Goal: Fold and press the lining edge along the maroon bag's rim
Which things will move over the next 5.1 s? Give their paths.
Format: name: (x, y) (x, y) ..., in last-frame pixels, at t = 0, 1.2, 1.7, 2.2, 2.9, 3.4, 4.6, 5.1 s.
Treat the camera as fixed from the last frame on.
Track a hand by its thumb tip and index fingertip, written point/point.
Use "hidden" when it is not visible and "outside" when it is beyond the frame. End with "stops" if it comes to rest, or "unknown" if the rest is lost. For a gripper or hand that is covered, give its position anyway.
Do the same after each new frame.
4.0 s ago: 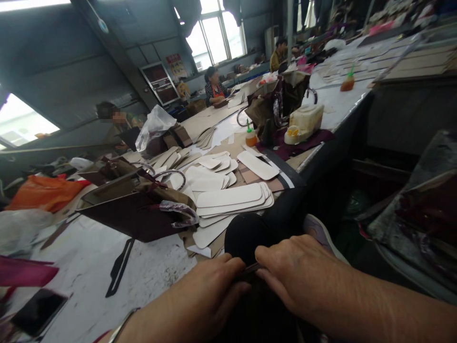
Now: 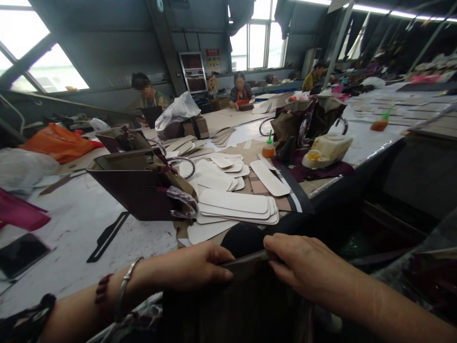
maroon bag with olive lining: (239, 305) (237, 292) (238, 296) (235, 312) outside outside hidden outside
left hand: (236, 282)/(240, 284) (236, 279)/(245, 284) (235, 284)/(245, 288) (257, 291)/(241, 292) (256, 281)/(253, 282) (271, 308)/(272, 309) outside (213, 303)/(230, 308)
right hand: (276, 261)/(276, 264) (268, 253)/(271, 256) (268, 257)/(266, 257) (269, 264)/(270, 265) outside (335, 299)/(348, 292) unknown

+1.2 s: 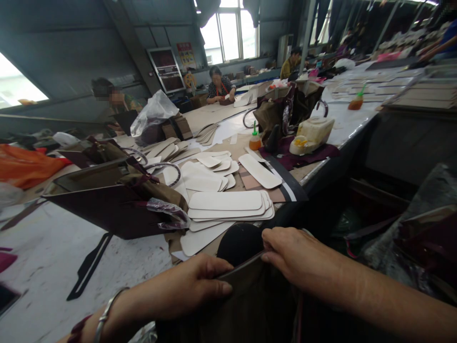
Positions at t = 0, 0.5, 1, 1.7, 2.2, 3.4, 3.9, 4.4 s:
maroon bag with olive lining: (239, 307) (241, 311) (240, 331) outside outside hidden outside outside
left hand: (236, 294)/(247, 295) (235, 299)/(248, 299) (261, 305)/(244, 305) (258, 293)/(255, 292) (278, 323)/(279, 321) unknown
right hand: (267, 254)/(271, 256) (268, 258)/(266, 258) (270, 266)/(271, 267) outside (344, 296)/(356, 285) unknown

